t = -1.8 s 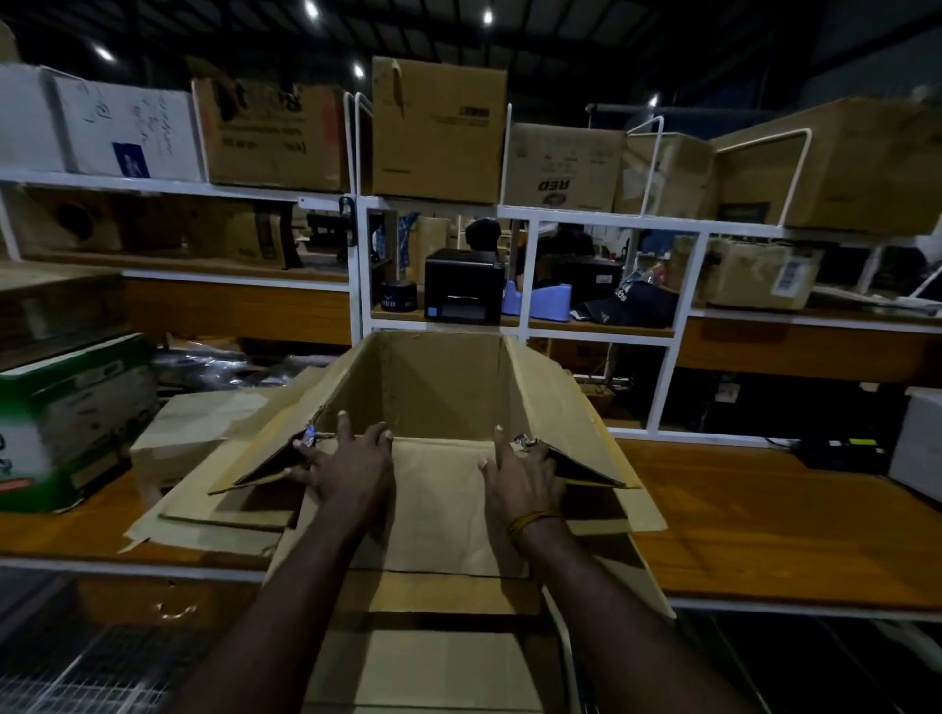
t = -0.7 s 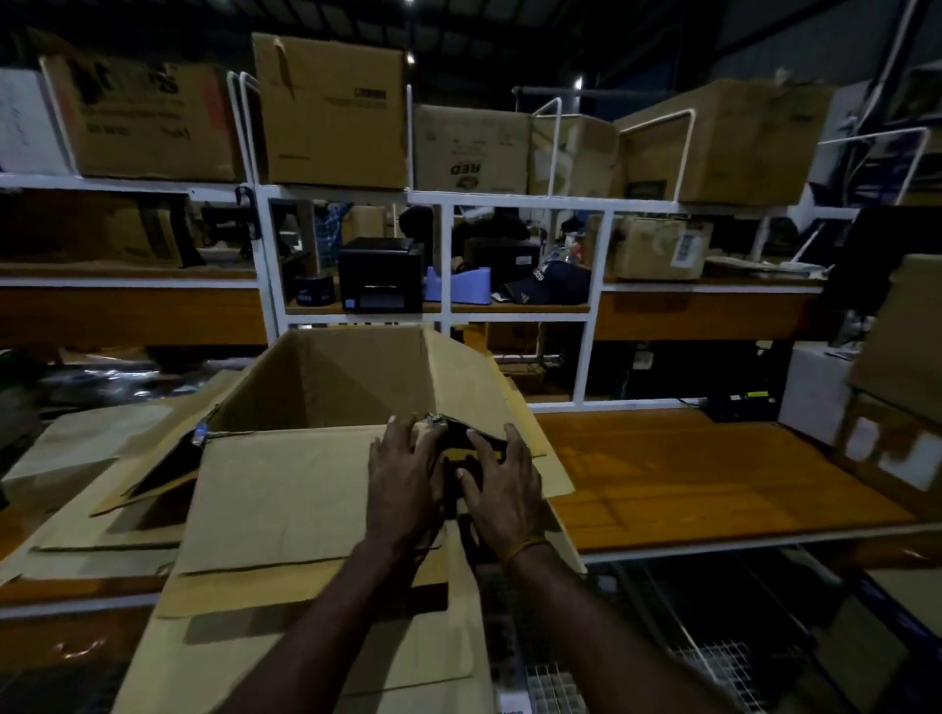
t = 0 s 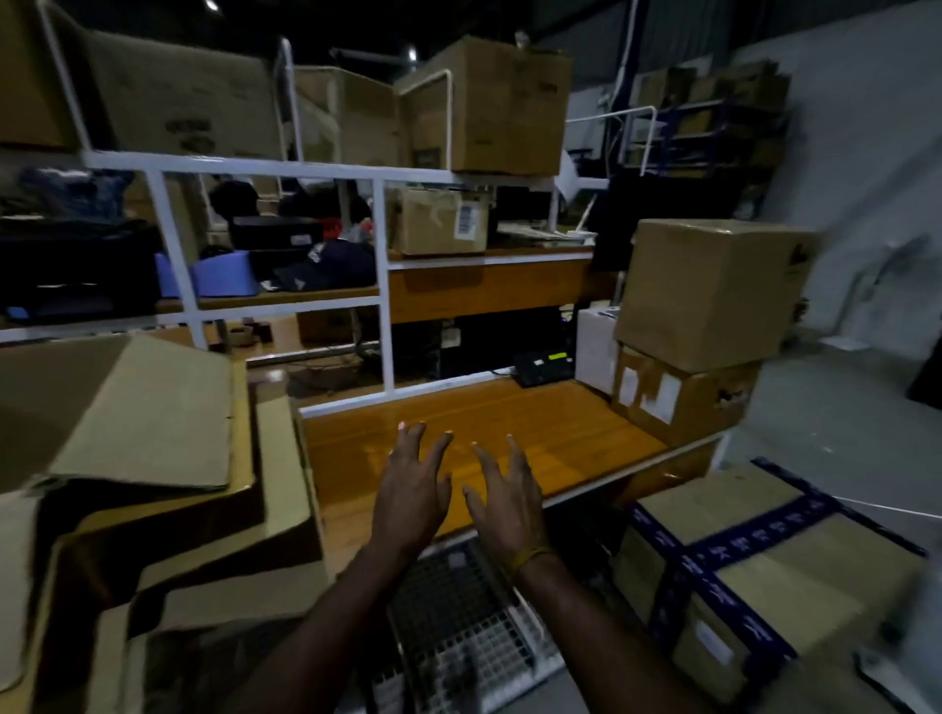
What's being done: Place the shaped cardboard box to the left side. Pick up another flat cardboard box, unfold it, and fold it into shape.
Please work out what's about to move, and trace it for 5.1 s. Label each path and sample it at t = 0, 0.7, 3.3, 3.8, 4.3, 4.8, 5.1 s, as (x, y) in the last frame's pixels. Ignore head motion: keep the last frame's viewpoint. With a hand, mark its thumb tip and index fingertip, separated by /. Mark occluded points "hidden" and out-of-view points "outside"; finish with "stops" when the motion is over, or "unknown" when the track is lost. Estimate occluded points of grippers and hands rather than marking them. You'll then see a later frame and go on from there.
plain brown cardboard box: (712, 291) (712, 291) hidden hidden (616, 304) (701, 295) (715, 304)
left hand: (451, 475)/(451, 433) (573, 438)/(572, 403) unknown
right hand: (473, 482)/(483, 438) (593, 452)/(602, 420) unknown

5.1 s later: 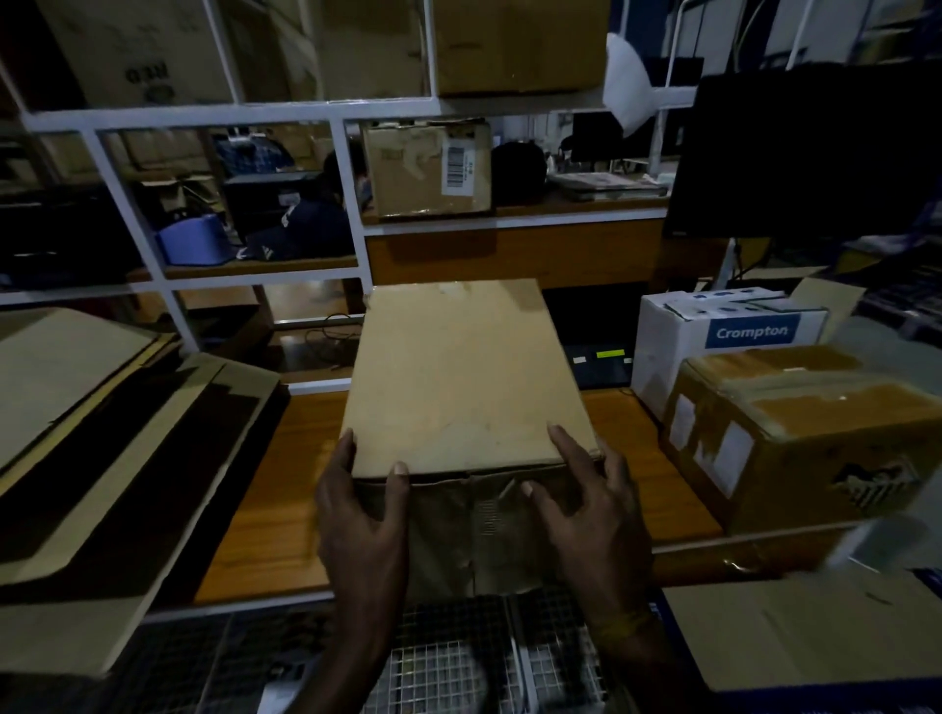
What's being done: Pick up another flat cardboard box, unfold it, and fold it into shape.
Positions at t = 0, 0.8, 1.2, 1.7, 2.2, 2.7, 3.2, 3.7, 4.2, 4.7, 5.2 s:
plain brown cardboard box: (464, 434) (453, 421) (426, 391) (420, 410) (414, 410) (399, 401) (428, 398) (420, 402) (433, 401) (425, 396) (417, 403)
left hand: (398, 463)/(350, 432) (416, 536)/(381, 477) (386, 439)/(380, 399) (402, 378)/(399, 358) (413, 400)/(409, 358) (424, 369)/(428, 340) (488, 374)/(513, 330) (492, 369)/(512, 361) (396, 386)/(386, 366) (314, 364)/(267, 309) (294, 389)/(312, 389)
right hand: (523, 484)/(557, 420) (477, 507)/(538, 472) (475, 421)/(529, 379) (447, 380)/(474, 352) (436, 393)/(458, 352) (472, 364)/(472, 340) (524, 364)/(559, 329) (510, 384)/(525, 369) (437, 374)/(436, 381) (343, 379)/(327, 327) (325, 378)/(305, 363)

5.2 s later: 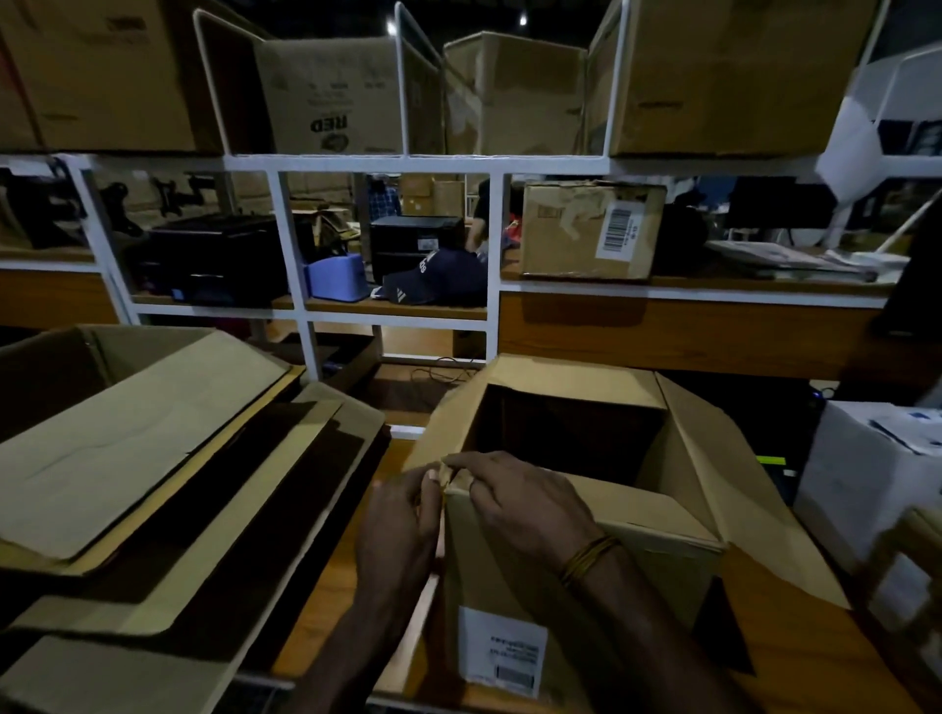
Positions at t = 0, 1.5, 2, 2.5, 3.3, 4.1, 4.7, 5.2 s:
plain brown cardboard box: (574, 523) (579, 522) (618, 535) (624, 558) (559, 580) (570, 550) (561, 493) (565, 512)
left hand: (430, 474)/(446, 474) (581, 435)/(557, 362) (573, 438)/(566, 416) (612, 632)/(609, 529) (524, 579)/(539, 548) (549, 484)/(558, 432) (547, 414)/(564, 353) (537, 422)/(547, 365)
right hand: (470, 471)/(448, 446) (600, 420)/(629, 381) (684, 436)/(687, 421) (650, 551)/(649, 522) (593, 593)/(598, 579) (609, 496)/(610, 434) (620, 434)/(622, 369) (624, 429)/(628, 375)

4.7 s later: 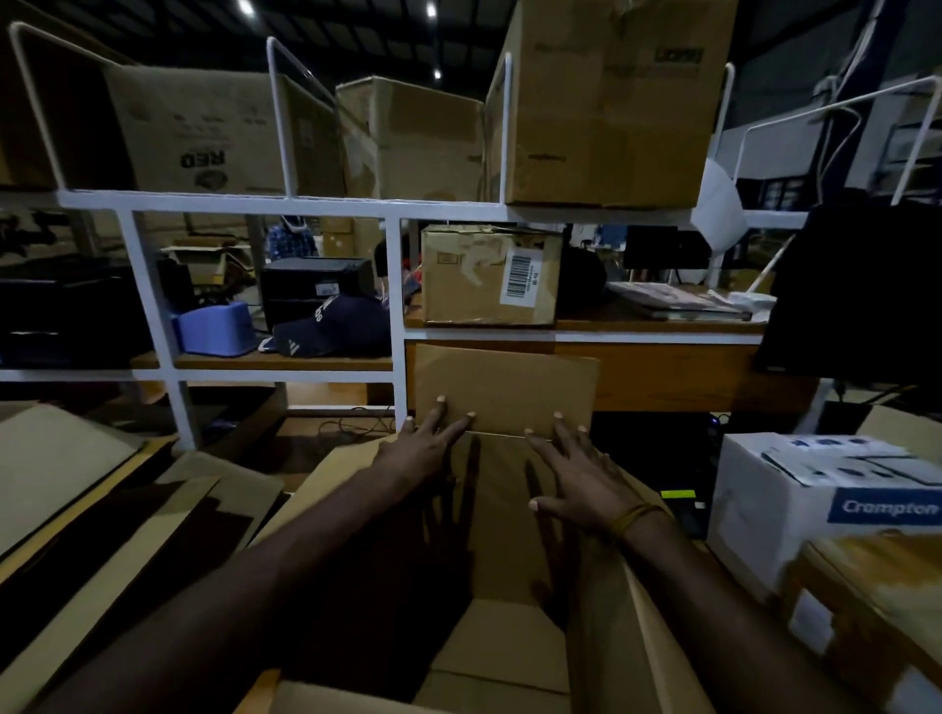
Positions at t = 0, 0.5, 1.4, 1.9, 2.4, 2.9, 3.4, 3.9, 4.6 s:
plain brown cardboard box: (471, 574) (477, 596) (485, 641) (472, 677) outside outside outside hidden hidden
left hand: (453, 481)/(469, 410) (444, 489)/(454, 422) (418, 560)/(421, 490) (422, 665)/(399, 586) outside/(380, 689) outside outside unknown
right hand: (531, 498)/(529, 425) (536, 489)/(537, 429) (550, 578)/(586, 511) (523, 709)/(586, 641) outside outside unknown

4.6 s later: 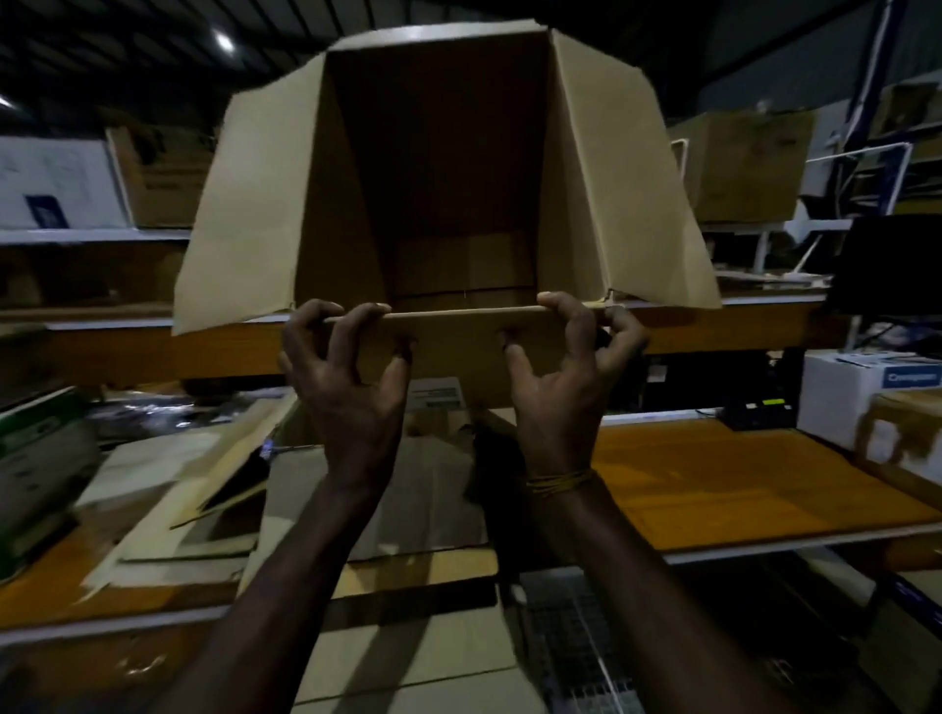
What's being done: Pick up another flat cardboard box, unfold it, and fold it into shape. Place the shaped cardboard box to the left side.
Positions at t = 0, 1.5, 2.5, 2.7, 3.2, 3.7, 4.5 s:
plain brown cardboard box: (449, 243) (370, 411) (382, 410) (382, 410) (382, 410) hidden hidden
left hand: (397, 353)/(371, 310) (349, 428)/(337, 407) (501, 445)/(485, 408) (595, 458)/(580, 422) (819, 498)/(799, 454) (898, 489)/(888, 448) (914, 432)/(910, 399)
right hand: (501, 346)/(540, 298) (402, 421)/(432, 395) (512, 465)/(516, 426) (609, 471)/(614, 431) (862, 510)/(869, 470) (935, 506)/outside outside

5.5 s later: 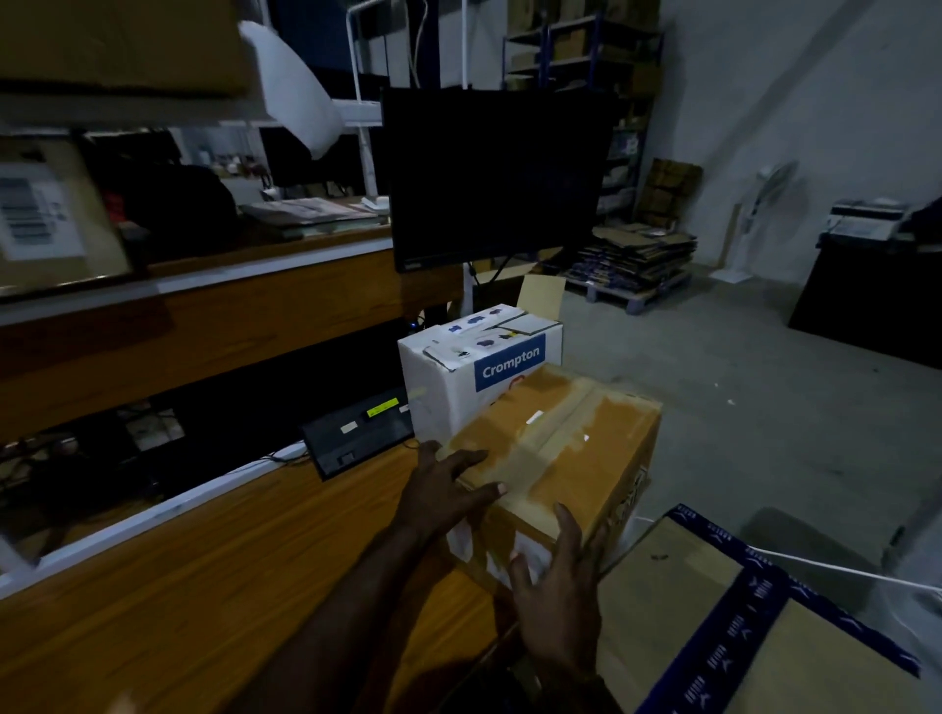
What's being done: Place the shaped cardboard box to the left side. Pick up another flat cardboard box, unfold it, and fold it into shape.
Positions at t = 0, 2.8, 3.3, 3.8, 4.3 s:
orange-brown taped box with white labels: (548, 474) hidden outside (150, 675) (159, 620)

